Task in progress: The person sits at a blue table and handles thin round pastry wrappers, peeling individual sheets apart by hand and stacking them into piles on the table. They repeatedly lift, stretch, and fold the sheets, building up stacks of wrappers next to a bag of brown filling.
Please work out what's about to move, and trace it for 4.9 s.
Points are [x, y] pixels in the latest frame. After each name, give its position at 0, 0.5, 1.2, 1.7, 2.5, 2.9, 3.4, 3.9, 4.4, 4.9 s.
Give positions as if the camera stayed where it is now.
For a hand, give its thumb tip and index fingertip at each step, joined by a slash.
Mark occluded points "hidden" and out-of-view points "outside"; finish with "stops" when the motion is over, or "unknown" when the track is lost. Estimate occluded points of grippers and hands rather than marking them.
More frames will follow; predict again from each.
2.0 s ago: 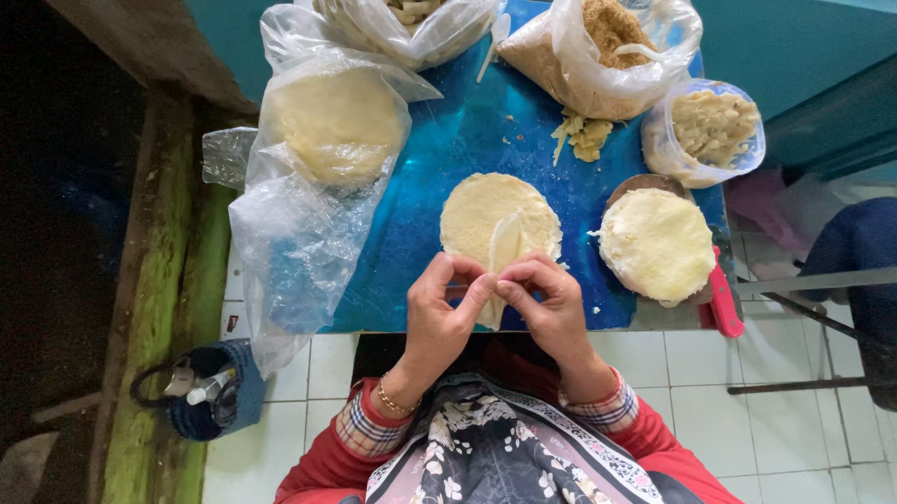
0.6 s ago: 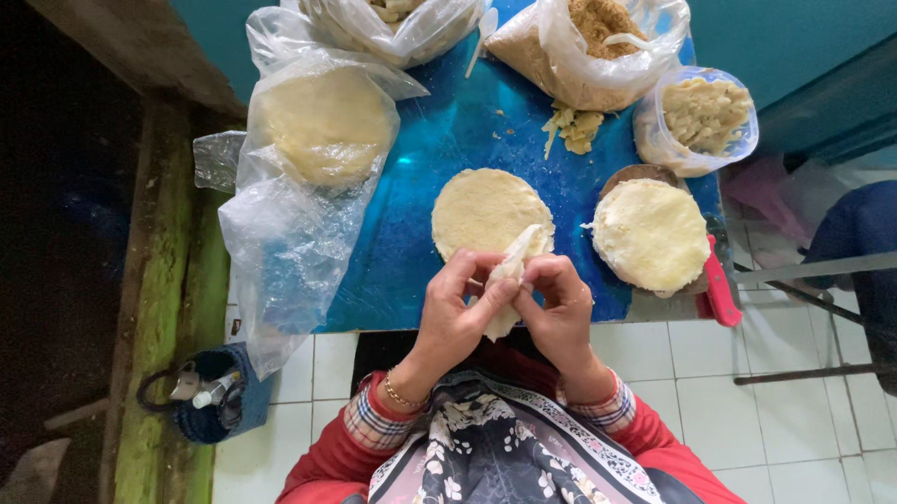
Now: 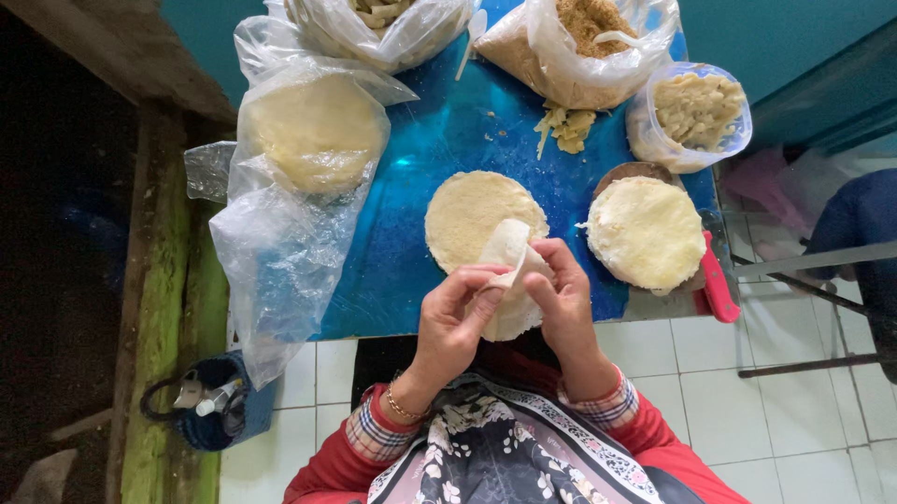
thin round pastry wrapper: [516, 287] [507, 296] [520, 306] [502, 293] [507, 277] [521, 293] [556, 271] [672, 252] [648, 213] [656, 212]
thin round pastry wrapper: [506, 273] [495, 294] [521, 307] [505, 295] [497, 282] [496, 299] [439, 269] [394, 277] [396, 272] [412, 273]
left hand: [496, 291]/[502, 284] [460, 260]/[460, 261] [525, 281]/[522, 267] [478, 260]/[477, 258] [492, 281]/[492, 263] [494, 273]/[490, 271] [390, 248]/[392, 251] [378, 249]/[376, 252] [378, 245]/[377, 248] [400, 246]/[396, 248]
right hand: [530, 271]/[526, 255] [542, 269]/[548, 270] [534, 298]/[541, 289] [538, 274]/[556, 274] [537, 288]/[546, 282] [538, 271]/[536, 273] [622, 248]/[613, 250] [739, 232]/[725, 247] [615, 248]/[626, 237] [609, 276]/[614, 262]

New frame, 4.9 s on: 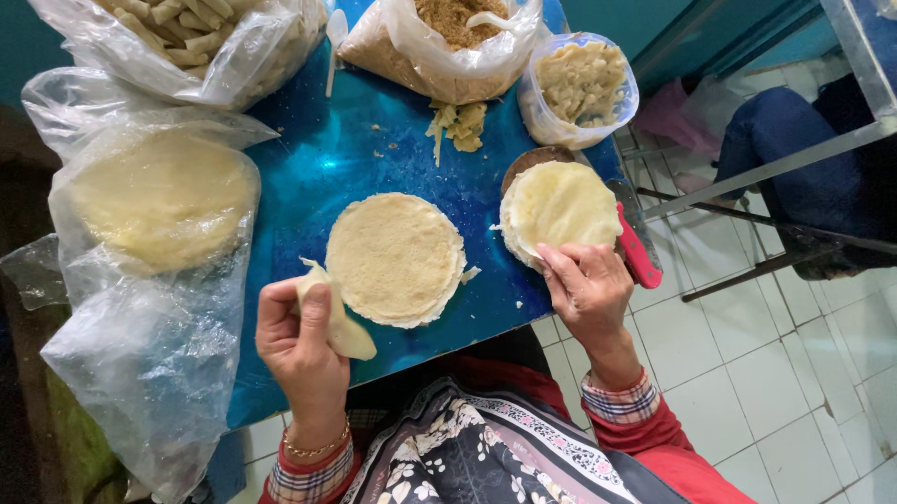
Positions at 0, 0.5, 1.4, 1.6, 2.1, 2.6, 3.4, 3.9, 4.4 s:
thin round pastry wrapper: [338, 314] [492, 309] [575, 230] [562, 217] [559, 217] [604, 175] [555, 221] [556, 220] [563, 221]
left hand: [316, 290]/[313, 292] [492, 331]/[494, 314] [525, 226]/[541, 189] [534, 195]/[542, 145] [528, 243]/[518, 194] [557, 182]/[550, 134] [514, 246]/[512, 207] [524, 261]/[528, 232] [445, 275]/[440, 247]
right hand: [542, 261]/[543, 248] [540, 320]/[530, 260] [602, 213]/[601, 196] [593, 202]/[606, 176] [585, 244]/[604, 209] [648, 174]/[658, 152] [598, 243]/[608, 220] [600, 231]/[598, 214] [544, 246]/[555, 222]

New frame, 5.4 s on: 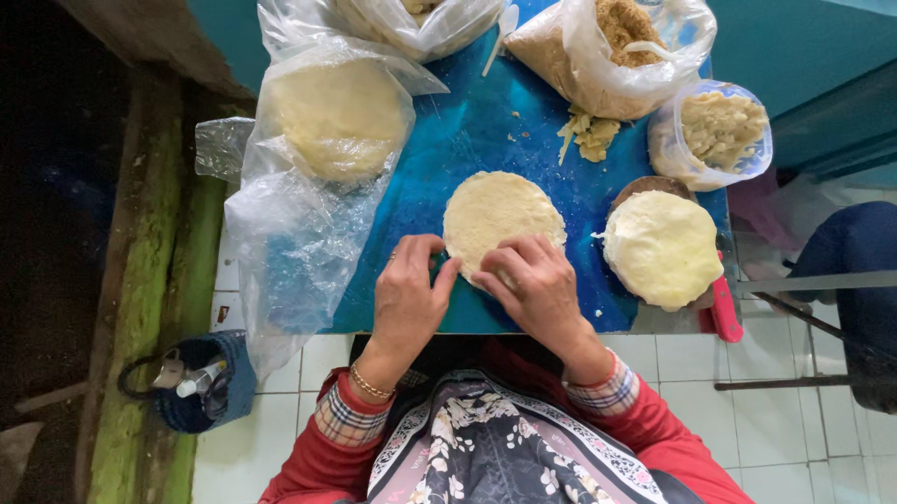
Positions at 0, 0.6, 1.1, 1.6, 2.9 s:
left hand: [457, 263]/[441, 241] [482, 275]/[466, 238] [479, 261]/[464, 226] [486, 262]/[477, 258] [497, 261]/[467, 237]
right hand: [480, 274]/[491, 265] [497, 256]/[503, 242] [501, 264]/[509, 247] [505, 260]/[516, 249] [488, 260]/[502, 236]

